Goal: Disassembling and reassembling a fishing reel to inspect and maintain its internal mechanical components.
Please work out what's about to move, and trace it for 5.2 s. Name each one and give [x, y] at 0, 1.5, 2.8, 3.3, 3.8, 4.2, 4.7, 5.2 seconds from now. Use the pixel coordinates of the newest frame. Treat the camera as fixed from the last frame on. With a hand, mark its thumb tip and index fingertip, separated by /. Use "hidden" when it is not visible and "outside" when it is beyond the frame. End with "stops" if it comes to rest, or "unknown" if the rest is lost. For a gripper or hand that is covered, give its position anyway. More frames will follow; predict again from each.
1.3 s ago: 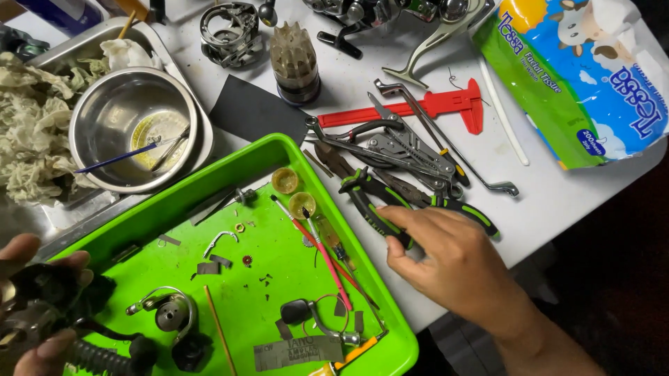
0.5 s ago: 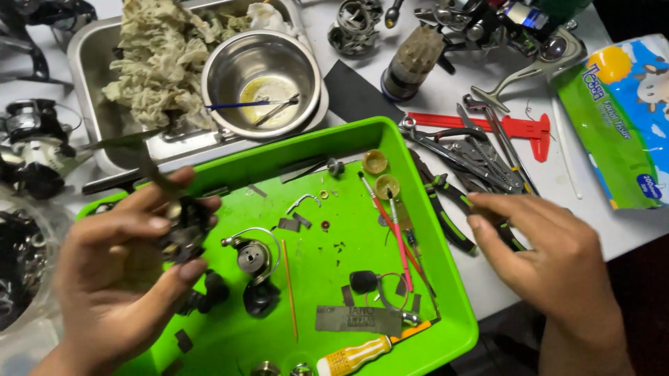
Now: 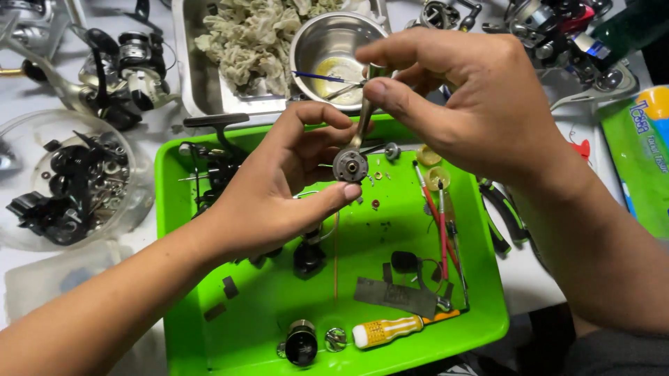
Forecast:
spinning reel body frame with metal foot: [353, 155] [351, 146] [304, 164] [291, 149] [298, 150] [297, 151] [291, 146] [294, 147]
left hand: [355, 190]/[347, 135] [295, 154]/[303, 100] [306, 151]/[320, 138] [292, 135]/[308, 115] [299, 147]/[314, 120] [298, 147]/[311, 118] [289, 143]/[299, 118] [289, 145]/[299, 116]
right hand: [371, 90]/[364, 57] [364, 75]/[398, 109] [356, 135]/[353, 101] [348, 167]/[342, 148] [379, 139]/[372, 126] [407, 96]/[406, 67] [359, 82]/[363, 67] [373, 101]/[377, 90]

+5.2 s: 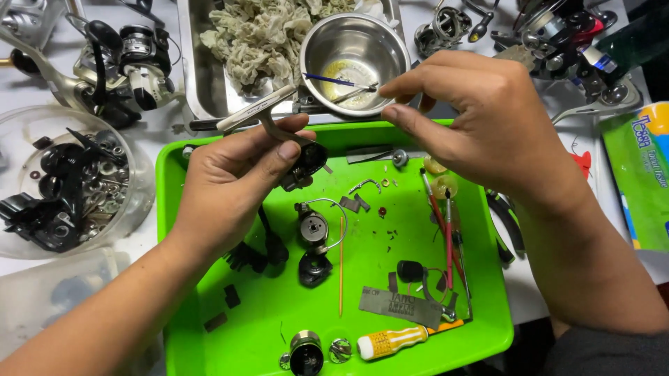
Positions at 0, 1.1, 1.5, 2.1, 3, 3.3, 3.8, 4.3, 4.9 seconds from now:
spinning reel body frame with metal foot: [297, 155] [300, 168] [299, 170] [299, 169] [305, 164] [305, 166] [311, 171] [321, 174] [318, 169]
small metal ball bearing: hidden hidden hidden hidden [371, 103] [396, 26] [378, 45] [425, 8] [412, 34]
left hand: [293, 153]/[302, 122] [291, 166]/[308, 148] [290, 168]/[304, 146] [290, 165]/[305, 149] [311, 170]/[316, 146] [310, 172]/[317, 147] [317, 179]/[324, 152] [314, 195]/[313, 176] [324, 183]/[328, 158]
right hand: [381, 109]/[386, 98] [393, 68]/[388, 55] [353, 80]/[343, 73] [365, 66]/[358, 55] [372, 107]/[374, 100] [401, 26]/[399, 17] [379, 48]/[381, 40] [436, 15]/[415, 18] [425, 43]/[402, 46]

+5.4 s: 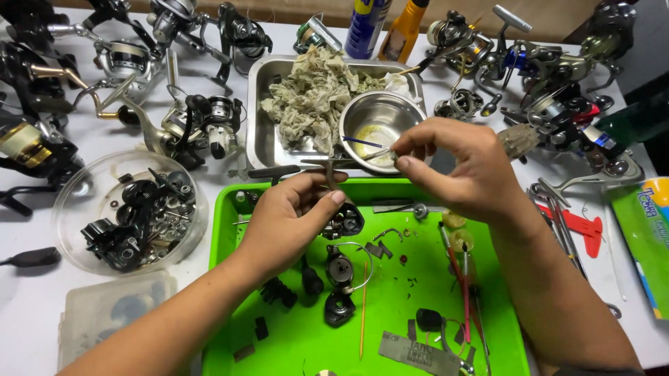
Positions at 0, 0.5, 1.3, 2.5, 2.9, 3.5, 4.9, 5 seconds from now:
small metal ball bearing: [394, 156] [378, 179] [387, 163] [393, 153] [392, 139] [324, 93] [335, 108] [334, 110]
crumpled piece of stained tissue: hidden hidden hidden [333, 64] [309, 77] [319, 108] [329, 116] [328, 118]
left hand: [339, 194]/[346, 182] [340, 195]/[344, 183] [335, 210]/[332, 202] [329, 91]/[332, 93] [300, 67]/[299, 74] [314, 100]/[320, 91] [327, 114]/[332, 101] [326, 115]/[329, 102]
right hand: [399, 164]/[395, 154] [383, 178]/[375, 172] [389, 162]/[388, 156] [394, 154]/[394, 149] [395, 144]/[395, 137] [327, 94]/[326, 84] [338, 110]/[336, 104] [336, 112]/[334, 107]

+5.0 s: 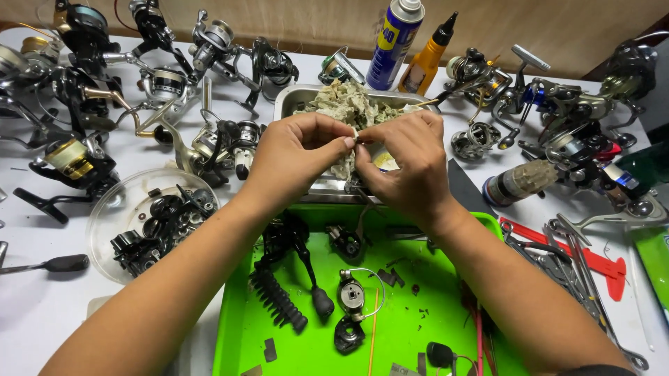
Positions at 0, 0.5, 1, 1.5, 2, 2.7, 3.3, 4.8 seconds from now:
crumpled piece of stained tissue: [350, 146] [344, 148] [342, 146] [342, 139] [341, 132] [348, 136] [355, 142] [351, 143]
left hand: [348, 143]/[352, 131] [341, 132]/[345, 122] [341, 131]/[350, 118] [344, 142]/[342, 115] [343, 140]/[340, 114] [350, 148]/[353, 123] [356, 143]/[367, 124] [339, 139]/[346, 133]
right hand: [359, 141]/[357, 137] [360, 139]/[359, 136] [353, 142]/[355, 137] [352, 144]/[348, 126] [349, 146]/[350, 126] [355, 141]/[352, 133] [361, 134]/[362, 130] [359, 141]/[358, 140]

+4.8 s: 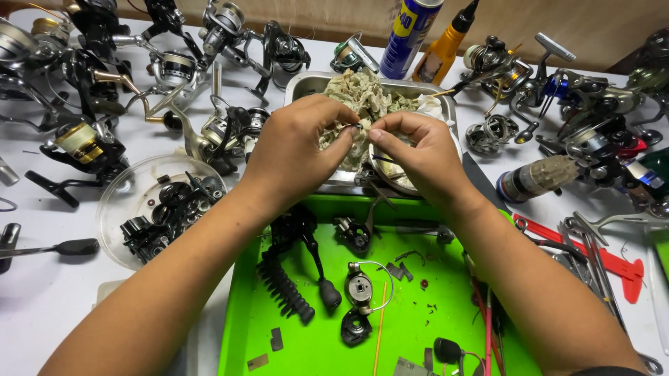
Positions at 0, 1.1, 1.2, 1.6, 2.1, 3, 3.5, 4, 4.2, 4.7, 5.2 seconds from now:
small metal ball bearing: [361, 126] [368, 128] [367, 129] [377, 118] [440, 226] [435, 246] [431, 240] [429, 246] [427, 249] [419, 245] [409, 238]
left hand: [350, 129]/[357, 122] [360, 132]/[363, 132] [360, 134]/[363, 134] [355, 104]/[350, 128] [434, 244]/[456, 178] [426, 253]/[448, 203] [381, 188]/[414, 161] [427, 259]/[423, 237] [428, 259]/[425, 246] [417, 251]/[417, 241] [407, 244]/[407, 235]
right hand: [370, 132]/[369, 130] [370, 131]/[372, 120] [367, 134]/[371, 124] [383, 120]/[383, 111] [451, 227]/[447, 222] [439, 248]/[443, 245] [438, 241]/[442, 241] [436, 246]/[442, 244] [431, 248]/[436, 244] [435, 254]/[436, 236] [517, 294]/[516, 265]

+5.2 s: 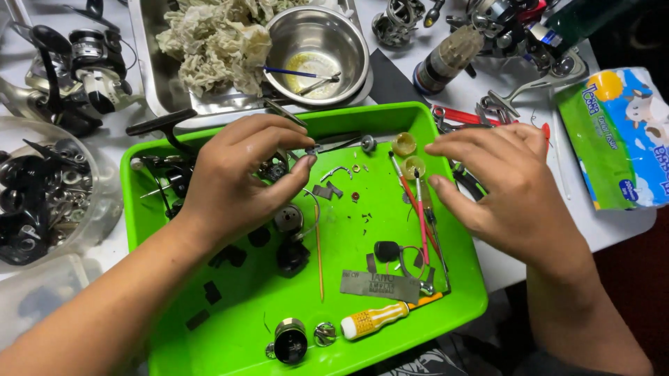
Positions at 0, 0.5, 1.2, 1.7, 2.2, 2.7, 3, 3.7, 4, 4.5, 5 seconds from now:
thin wooden stick: [319, 253] [316, 245] [404, 144] [399, 110] [386, 132] [388, 139] [385, 140] [383, 145] [384, 137] [380, 103] [374, 104]
right hand: [433, 181]/[429, 152] [323, 286]/[331, 280] [402, 121]/[387, 110] [345, 140]/[342, 120] [330, 149]/[333, 141] [329, 150]/[334, 142] [328, 153]/[332, 143] [327, 154]/[328, 144] [328, 148]/[332, 140] [337, 137]/[345, 125] [336, 131]/[343, 123]

